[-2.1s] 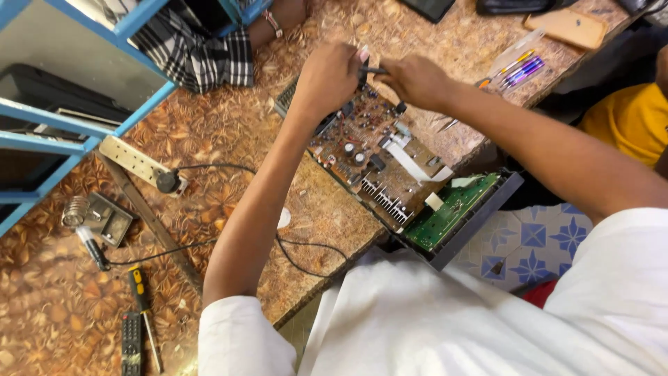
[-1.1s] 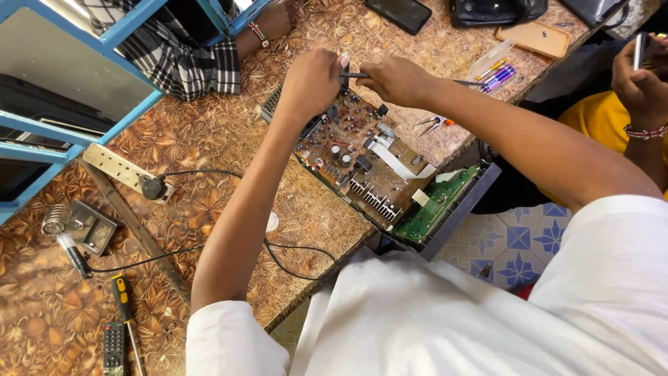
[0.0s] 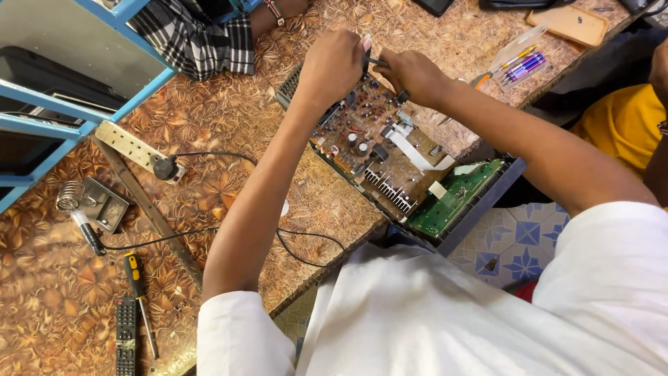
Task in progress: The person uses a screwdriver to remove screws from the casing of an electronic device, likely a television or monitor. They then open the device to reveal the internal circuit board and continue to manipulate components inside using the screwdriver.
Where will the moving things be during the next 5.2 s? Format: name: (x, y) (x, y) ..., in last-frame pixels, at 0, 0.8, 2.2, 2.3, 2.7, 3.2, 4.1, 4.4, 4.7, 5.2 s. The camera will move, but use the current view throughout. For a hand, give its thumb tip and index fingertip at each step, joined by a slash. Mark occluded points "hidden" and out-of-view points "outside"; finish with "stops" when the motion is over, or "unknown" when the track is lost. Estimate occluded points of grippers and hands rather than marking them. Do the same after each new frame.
long flat metal file: (380, 64) (378, 61) (382, 64) (383, 64) (446, 76) (479, 51) (472, 64) (399, 75) (377, 64) (473, 77)
left hand: (361, 41)/(356, 66) (365, 40)/(354, 65) (366, 37)/(350, 61) (366, 37)/(351, 62) (364, 38)/(347, 65) (366, 38)/(353, 63) (363, 40)/(357, 66) (363, 39)/(355, 65) (365, 40)/(353, 61) (361, 42)/(358, 52)
right hand: (376, 67)/(386, 75) (375, 74)/(385, 84) (375, 73)/(398, 78) (372, 73)/(398, 77) (371, 70)/(394, 76) (371, 66)/(405, 57) (369, 68)/(398, 69) (368, 68)/(398, 80) (367, 69)/(401, 79) (368, 68)/(404, 72)

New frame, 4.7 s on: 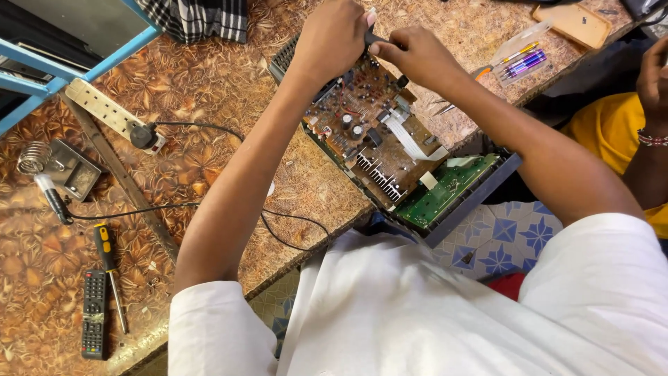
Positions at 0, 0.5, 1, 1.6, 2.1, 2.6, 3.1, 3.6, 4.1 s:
long flat metal file: (379, 42) (477, 66) (401, 56) (402, 56) (446, 65) (493, 74) (497, 44) (405, 51) (502, 51)
right hand: (368, 46)/(402, 61) (370, 46)/(406, 53) (371, 45)/(395, 67) (373, 45)/(396, 65) (365, 47)/(401, 63) (368, 48)/(396, 60) (387, 44)/(391, 32) (374, 43)/(398, 58) (369, 44)/(397, 56)

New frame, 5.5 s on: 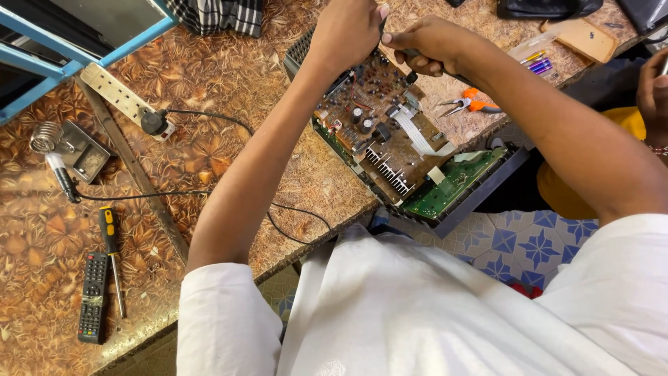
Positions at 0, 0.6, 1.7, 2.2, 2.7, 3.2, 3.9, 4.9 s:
opened electronic device with circuit boards: (396, 128) (394, 128) (385, 133) (378, 132) (368, 131) stops
long flat metal file: (449, 73) hidden (461, 110) (441, 103) (423, 96) (427, 116) (432, 145) (432, 145)
left hand: (380, 10)/(368, 28) (378, 9)/(370, 22) (387, 33)/(366, 30) unknown
right hand: (383, 41)/(405, 59) (386, 38)/(404, 51) (449, 61)/(436, 92) (446, 113)/(450, 123) (422, 97)/(424, 82) (428, 80)/(426, 81) (443, 129)/(442, 125) (453, 142)/(450, 134)

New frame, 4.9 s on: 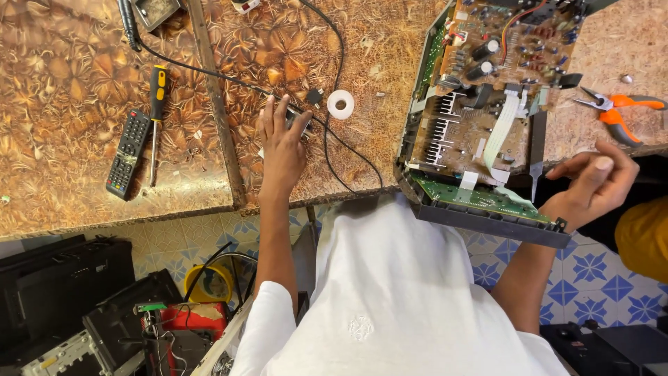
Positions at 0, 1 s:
small metal module with white ribbon cable: (294, 117) (643, 51)
left hand: (288, 143)/(310, 115) outside/(649, 26)
right hand: (601, 160)/(596, 147) outside

